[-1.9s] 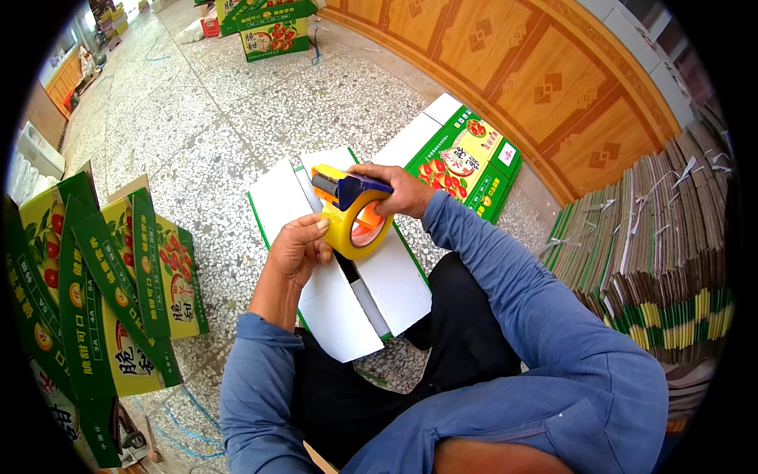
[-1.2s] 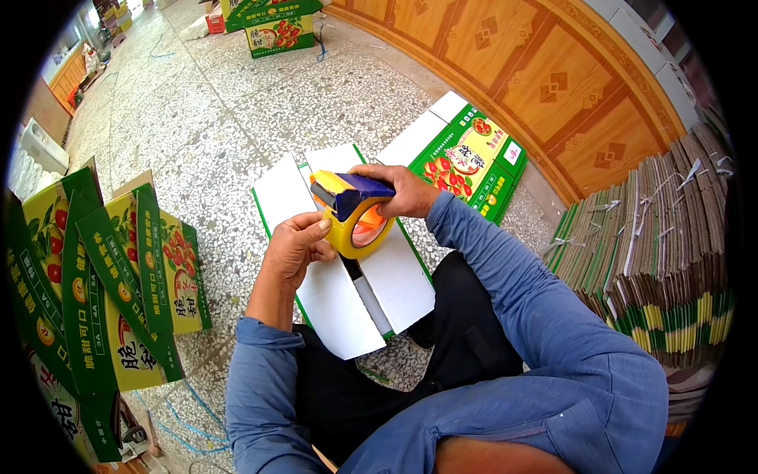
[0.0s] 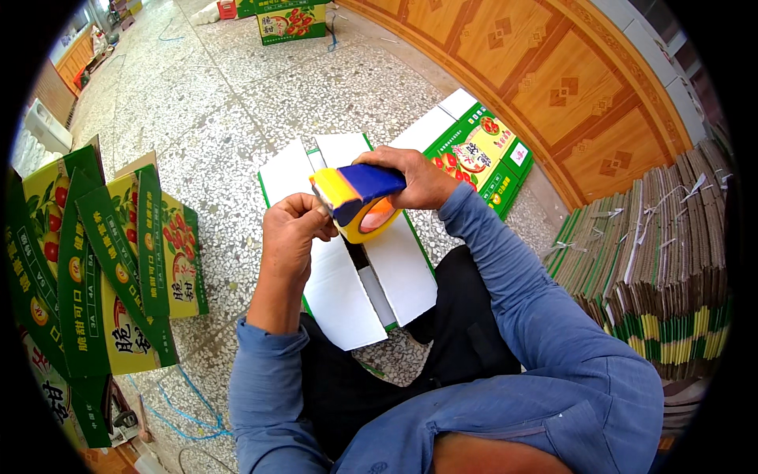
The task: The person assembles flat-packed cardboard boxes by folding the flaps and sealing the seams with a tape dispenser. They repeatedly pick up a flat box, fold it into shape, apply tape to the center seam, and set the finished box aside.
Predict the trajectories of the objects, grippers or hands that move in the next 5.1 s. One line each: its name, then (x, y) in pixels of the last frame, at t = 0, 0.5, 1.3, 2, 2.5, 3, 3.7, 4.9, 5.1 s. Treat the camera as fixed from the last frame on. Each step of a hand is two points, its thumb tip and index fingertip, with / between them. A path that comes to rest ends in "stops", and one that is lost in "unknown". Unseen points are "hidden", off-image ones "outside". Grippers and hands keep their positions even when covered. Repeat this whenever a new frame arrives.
blue and yellow tape dispenser: (358, 199) (345, 193) (365, 181) (331, 219) (330, 221) (327, 223) (371, 204) (436, 298) (426, 283)
green printed cardboard box: (352, 251) (352, 251) (352, 251) (352, 251) (345, 244) (345, 231) (365, 235) (351, 233) (344, 233)
left hand: (327, 206)/(324, 211) (302, 201)/(297, 205) (223, 249)/(217, 254) (259, 267)/(253, 271) (299, 256)/(296, 254) (315, 172)/(296, 155) (318, 169)/(300, 154) (317, 165)/(298, 153) (309, 163)/(287, 153)
right hand: (386, 197)/(359, 164) (375, 197)/(343, 155) (397, 180)/(361, 146) (365, 211)/(324, 209) (359, 220)/(327, 212) (356, 221)/(327, 216) (399, 195)/(364, 197) (451, 301)/(445, 274) (440, 294)/(438, 272)

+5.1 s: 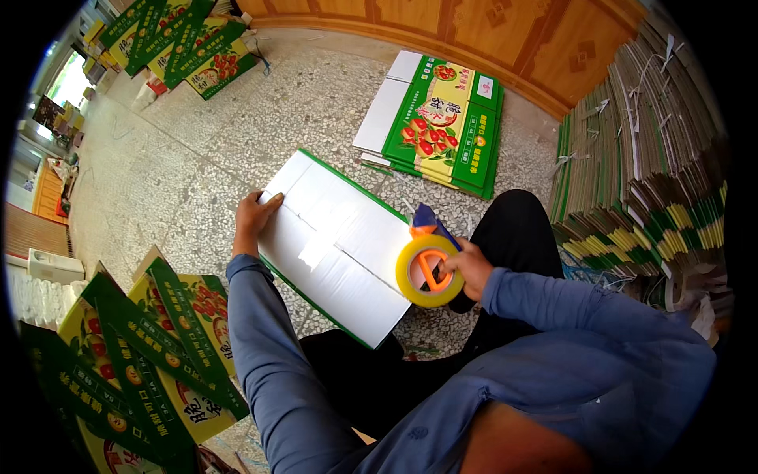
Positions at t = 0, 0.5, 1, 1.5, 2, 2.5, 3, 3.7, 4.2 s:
blue and yellow tape dispenser: (429, 261) (362, 145) (320, 239) (322, 237) (311, 257) (304, 262) (303, 261) (427, 168) (466, 148)
green printed cardboard box: (338, 245) (349, 248) (343, 256) (334, 263) (334, 263) (351, 241) (351, 243) (349, 242) (346, 248)
left hand: (281, 197)/(261, 196) (282, 282)/(276, 306) (259, 280)/(262, 299) (289, 243)/(307, 250) (239, 314)/(250, 324) (297, 287)/(299, 288) (261, 290)/(271, 296) (255, 277)/(265, 292) (250, 284)/(261, 293)
right hand: (444, 267)/(437, 245) (374, 143)/(365, 129) (341, 250)/(310, 222) (350, 234)/(310, 220) (335, 245)/(299, 246) (325, 252)/(292, 253) (322, 264)/(286, 269) (448, 163)/(420, 163) (482, 140)/(460, 146)

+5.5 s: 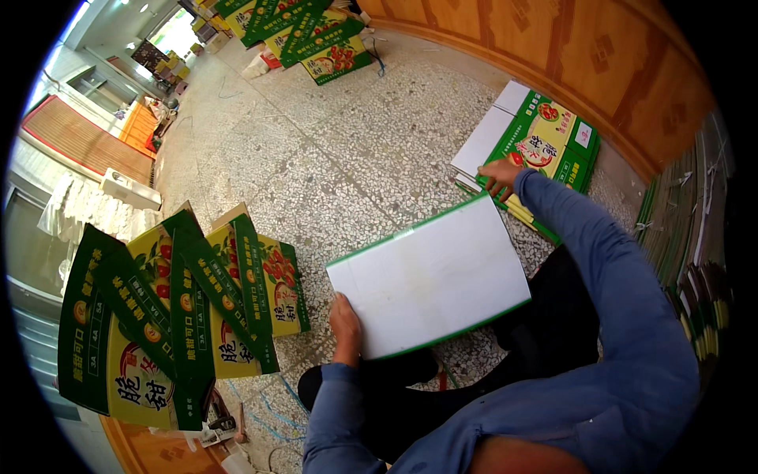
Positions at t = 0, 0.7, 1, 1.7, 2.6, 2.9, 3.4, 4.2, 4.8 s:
green printed cardboard box: (426, 278) (382, 243) (356, 240) (361, 231) stops
tan cardboard insert sheet: hidden hidden hidden (373, 428) (376, 427) (363, 432) (273, 349) (373, 219) (381, 236)
left hand: (340, 296)/(346, 298) (293, 298)/(315, 285) (289, 298)/(312, 291) (366, 442)/(372, 445) (394, 437)/(387, 438) (382, 455)/(381, 455) (273, 430)/(265, 416) (297, 286)/(294, 289) (341, 277)/(355, 270)
right hand: (482, 174)/(483, 180) (461, 179)/(447, 188) (433, 202)/(429, 205) (461, 188)/(465, 192) (494, 217)/(496, 212) (476, 236)/(476, 230) (341, 319)/(340, 303) (405, 182)/(411, 176) (520, 185)/(523, 184)

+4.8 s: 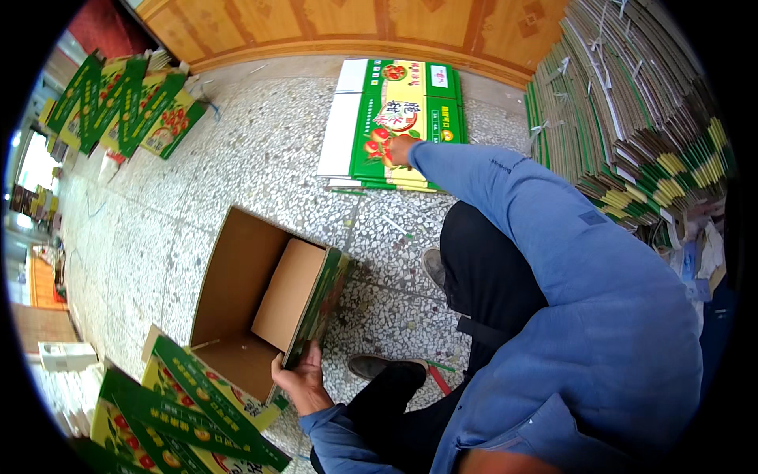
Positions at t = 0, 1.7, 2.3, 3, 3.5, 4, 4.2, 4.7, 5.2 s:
green printed cardboard box: (270, 302) (196, 249) stops
green printed cardboard box: (394, 118) (381, 113) (433, 205) (294, 269) (361, 274) (328, 276) (316, 271) (346, 280) (325, 293)
left hand: (278, 356)/(286, 340) (266, 318)/(277, 319) (312, 283)/(307, 267) outside (451, 362)/(434, 346) (303, 258)/(304, 257) (286, 261)/(280, 257) (323, 364)/(313, 365) (327, 389)/(313, 386)
right hand: (395, 163)/(398, 160) (421, 162)/(419, 165) (580, 230)/(571, 237) (441, 310)/(437, 331) (346, 288)/(345, 255) (347, 287)/(343, 266) (369, 288)/(364, 280) (385, 188)/(385, 188) (336, 198)/(336, 196)

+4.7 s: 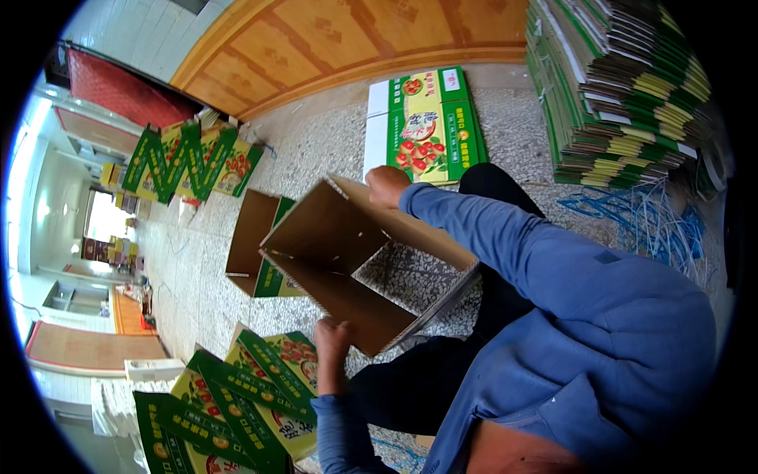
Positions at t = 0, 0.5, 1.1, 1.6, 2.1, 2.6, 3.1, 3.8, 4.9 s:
green printed cardboard box: (370, 263) (347, 274) (351, 265) (345, 260) (350, 257) (353, 273) (358, 272) stops
left hand: (347, 322)/(343, 326) (353, 344)/(345, 343) (386, 279)/(380, 299) (338, 239)/(321, 237) (321, 228)/(312, 226) (330, 250)/(329, 249) (333, 289)/(319, 288) (361, 275)/(342, 274) (339, 251)/(312, 250)
right hand: (377, 191)/(378, 190) (344, 204)/(347, 203) (354, 205)/(354, 202) (354, 205)/(354, 203) (359, 201)/(359, 199) (334, 219)/(338, 214) (336, 256)/(339, 243) (354, 246)/(350, 228) (356, 234)/(355, 220)

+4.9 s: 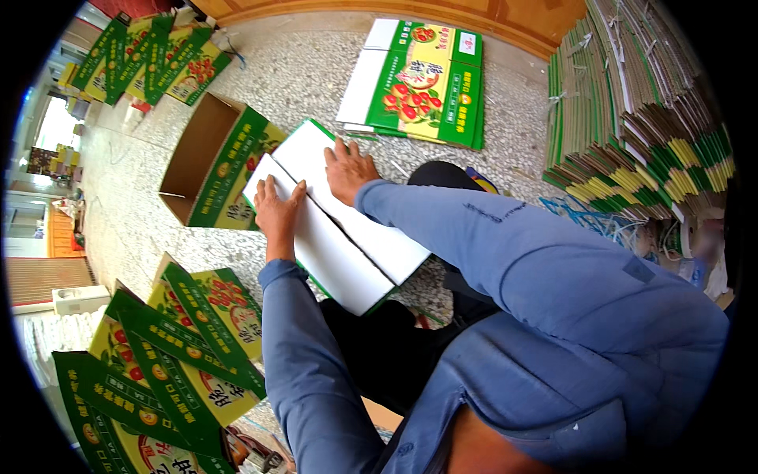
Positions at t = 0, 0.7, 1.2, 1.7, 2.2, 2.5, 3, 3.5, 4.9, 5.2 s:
blue and yellow tape dispenser: (480, 180) (480, 180) (477, 191) (476, 197) (427, 141) (304, 171) (280, 222) (279, 219) (285, 234) (285, 233)
green printed cardboard box: (334, 217) (340, 219) (347, 218) (344, 211) (338, 216) (344, 221) (328, 230) (328, 230) (357, 221) (349, 222)
left hand: (304, 187)/(270, 179) (299, 182)/(260, 169) (293, 184)/(262, 172) (279, 194)/(256, 183) (296, 186)/(269, 178) (297, 183)/(275, 172) (269, 219)/(282, 212) (275, 217)/(291, 209) (322, 251)/(324, 253) (295, 239)/(296, 240)
right hand: (331, 170)/(333, 153) (328, 172)/(333, 149) (391, 122)/(394, 117) (479, 203)/(490, 188) (442, 145)/(445, 129) (342, 147)/(315, 134) (332, 196)/(290, 195) (335, 191)/(295, 183) (320, 222)/(289, 227) (318, 220)/(287, 229)

